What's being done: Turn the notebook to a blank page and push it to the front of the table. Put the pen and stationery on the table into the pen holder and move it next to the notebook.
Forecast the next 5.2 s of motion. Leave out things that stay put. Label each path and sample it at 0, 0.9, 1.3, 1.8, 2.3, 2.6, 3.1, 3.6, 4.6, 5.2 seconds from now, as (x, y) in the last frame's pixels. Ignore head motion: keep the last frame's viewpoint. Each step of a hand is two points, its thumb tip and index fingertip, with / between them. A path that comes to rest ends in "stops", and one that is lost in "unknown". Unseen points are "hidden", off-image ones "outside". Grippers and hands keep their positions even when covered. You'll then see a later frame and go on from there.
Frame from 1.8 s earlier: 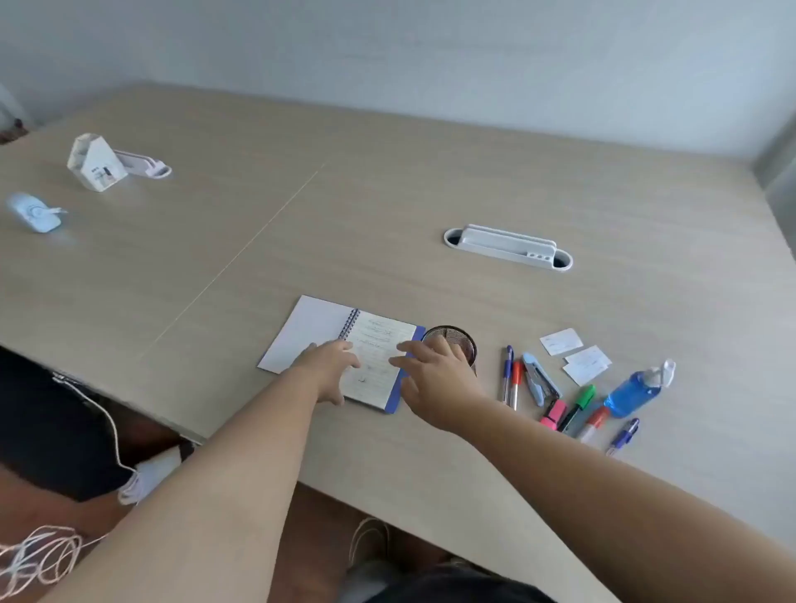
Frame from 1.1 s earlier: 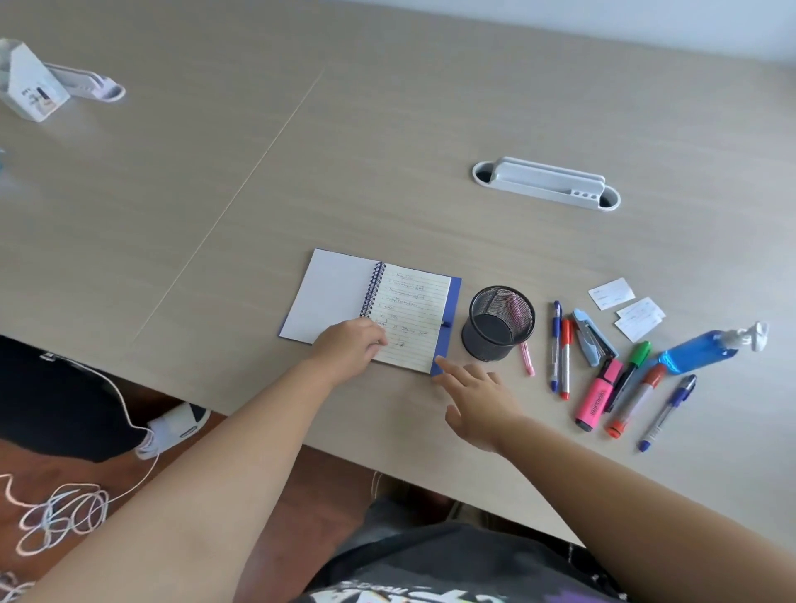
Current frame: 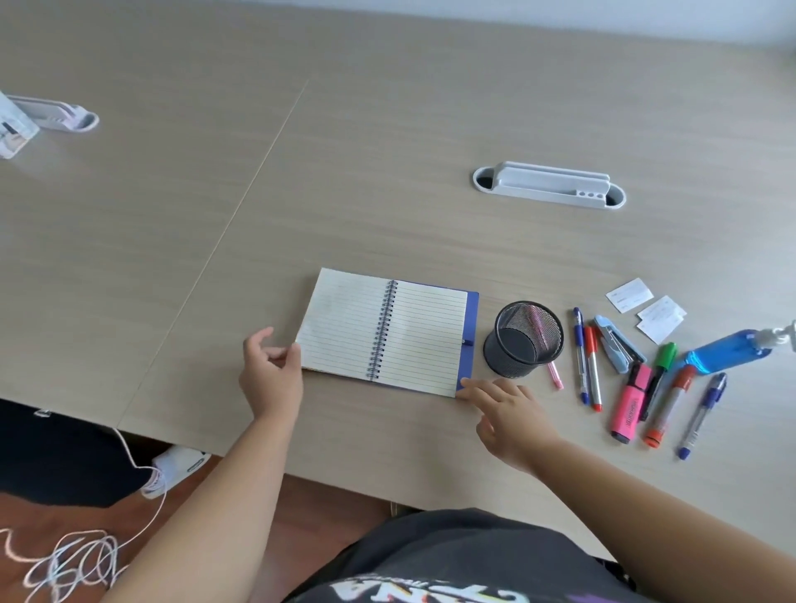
blue spiral notebook: (384, 332) (398, 277) (422, 234) (425, 220) stops
thin pink pen: (545, 348) (545, 348) (545, 348) (545, 348) (545, 348) (545, 349) (545, 352) (545, 308) (536, 314) (536, 314)
blue ballpoint pen: (581, 356) (581, 356) (581, 356) (581, 356) (581, 356) (581, 356) (583, 336) (652, 310) (551, 302) (551, 302)
red-capped pen: (592, 367) (592, 367) (592, 367) (592, 367) (592, 367) (592, 367) (592, 367) (592, 367) (592, 367) (610, 373)
pink highlighter: (631, 403) (631, 403) (631, 403) (631, 403) (631, 403) (631, 403) (631, 403) (630, 404) (630, 405) (661, 412)
left hand: (294, 345)/(271, 330) (387, 316)/(387, 282) (408, 269)/(410, 239) (415, 255)/(414, 227) (412, 250)/(406, 223) (451, 298)/(459, 263) (547, 303)/(543, 312) (526, 292)/(532, 288) (632, 343)/(631, 334) (621, 369)/(613, 360)
right hand: (485, 421)/(459, 396) (452, 337)/(450, 317) (430, 293)/(461, 270) (431, 276)/(466, 255) (436, 267)/(466, 247) (506, 275)/(505, 249) (586, 364)/(578, 361) (618, 323)/(621, 304) (632, 387)/(646, 375) (673, 401)/(693, 371)

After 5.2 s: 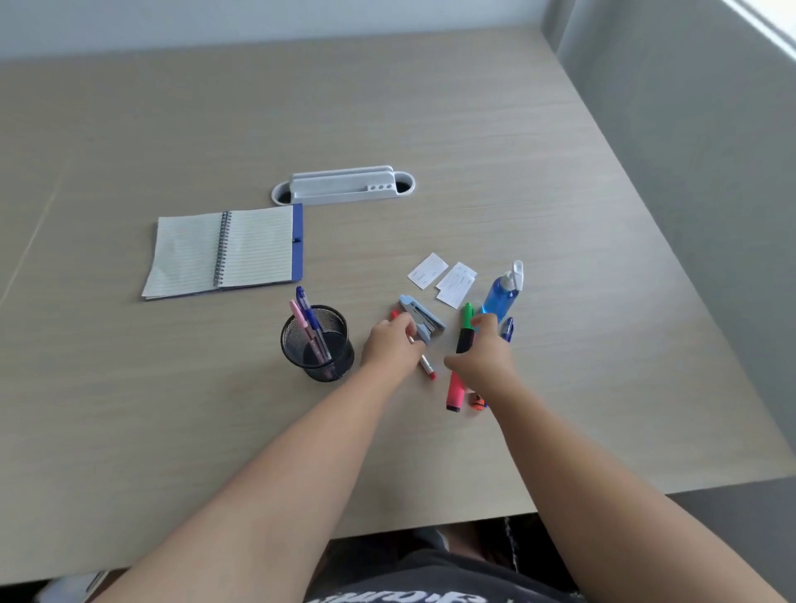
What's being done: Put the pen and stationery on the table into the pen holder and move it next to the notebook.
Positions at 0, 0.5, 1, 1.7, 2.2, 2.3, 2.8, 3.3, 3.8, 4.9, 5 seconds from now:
red-capped pen: (415, 348) (358, 331) (312, 332) stops
pink highlighter: (459, 370) (424, 300) (337, 328) (322, 323) stops
green-capped black marker: (468, 318) (468, 318) (468, 318) (468, 318) (450, 357) (444, 376) (327, 333) (303, 316) (327, 323) stops
blue ballpoint pen: (507, 332) (507, 332) (507, 332) (499, 362) (531, 374) (517, 373) (370, 312) (330, 311) (321, 302) stops
orange marker: (478, 397) (478, 397) (478, 397) (478, 397) (478, 397) (478, 397) (478, 397) (478, 397) (479, 368) (335, 318) (335, 318)
left hand: (419, 342)/(413, 336) (365, 341)/(348, 281) (313, 331)/(302, 300) (463, 351)/(460, 340) (453, 373)/(442, 352) (450, 384)/(428, 358) (310, 353)/(317, 321) (309, 333)/(306, 304) (320, 344)/(294, 307) (307, 366)/(288, 332) (307, 364)/(288, 331)
right hand: (455, 360)/(471, 326) (427, 295)/(436, 252) (331, 319)/(324, 288) (495, 345)/(500, 346) (522, 357)/(540, 338) (510, 354)/(525, 330) (363, 294)/(366, 245) (338, 306)/(329, 265) (477, 354)/(481, 333) (410, 318)/(421, 296) (413, 331)/(423, 305)

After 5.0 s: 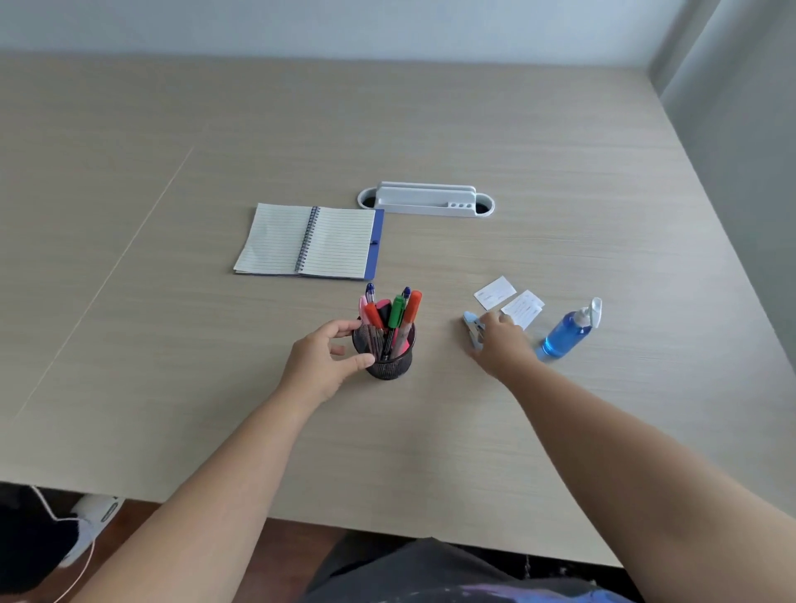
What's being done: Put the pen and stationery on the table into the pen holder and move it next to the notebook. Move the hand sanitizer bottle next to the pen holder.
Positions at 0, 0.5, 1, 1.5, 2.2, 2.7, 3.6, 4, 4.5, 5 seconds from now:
black mesh pen holder: (386, 348) (387, 348) (386, 348) (395, 305) (408, 220) stops
light blue stapler: (475, 329) (444, 323) (420, 337) (428, 307) (437, 212) (437, 204) stops
blue hand sanitizer bottle: (568, 333) (568, 333) (568, 333) (568, 333) (568, 333) (568, 333) (568, 333) (568, 333) (574, 324) (518, 194)
left hand: (373, 359)/(361, 325) (374, 355)/(361, 320) (374, 356)/(361, 323) (380, 310)/(374, 286) (398, 217)/(388, 202) (399, 218)/(386, 217) (493, 304)/(511, 273) (507, 309)/(520, 283) (443, 298)/(433, 267) (442, 296)/(431, 263)
right hand: (473, 349)/(486, 325) (434, 327)/(429, 311) (412, 347)/(417, 318) (421, 300)/(419, 286) (434, 198)/(432, 186) (458, 216)/(478, 187) (516, 333)/(523, 295) (542, 381)/(553, 362) (553, 323)/(572, 316) (499, 198)/(519, 187)

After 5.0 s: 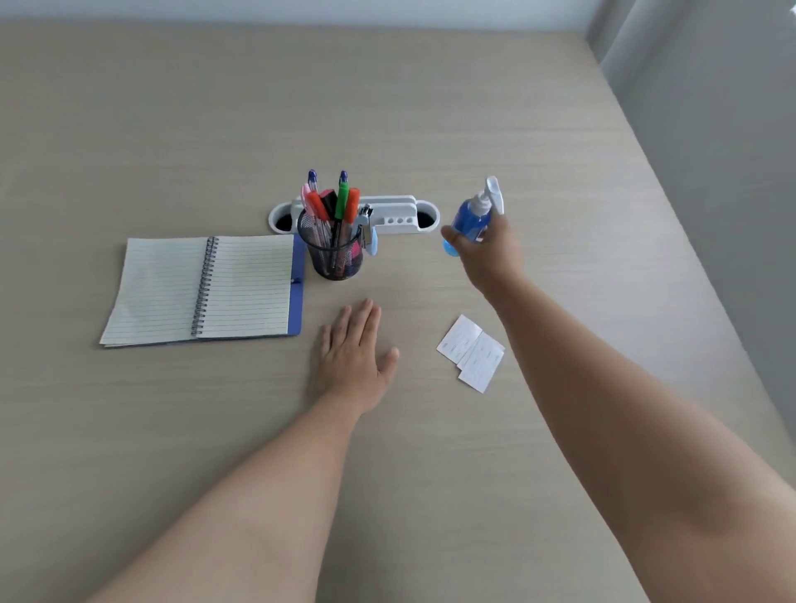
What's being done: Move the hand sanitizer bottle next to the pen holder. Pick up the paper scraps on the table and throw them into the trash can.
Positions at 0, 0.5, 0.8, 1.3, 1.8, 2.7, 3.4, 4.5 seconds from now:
blue hand sanitizer bottle: (471, 220) (417, 222) (415, 228) (417, 233) (417, 233) (417, 233) (417, 233) hidden
white paper scraps: (471, 352) (471, 352) (471, 352) (471, 352) (489, 356) (500, 368) (502, 379) outside
left hand: (390, 346)/(372, 303) (391, 349)/(372, 307) (392, 349)/(374, 306) (455, 384)/(433, 327) (485, 383)/(461, 335) (484, 385)/(488, 360) (487, 398)/(487, 371) outside/(767, 588)
right hand: (448, 226)/(470, 206) (399, 229)/(416, 216) (394, 245)/(417, 223) (500, 389)/(502, 348) (515, 399)/(507, 374) (507, 384)/(511, 359) (499, 393)/(518, 351) outside

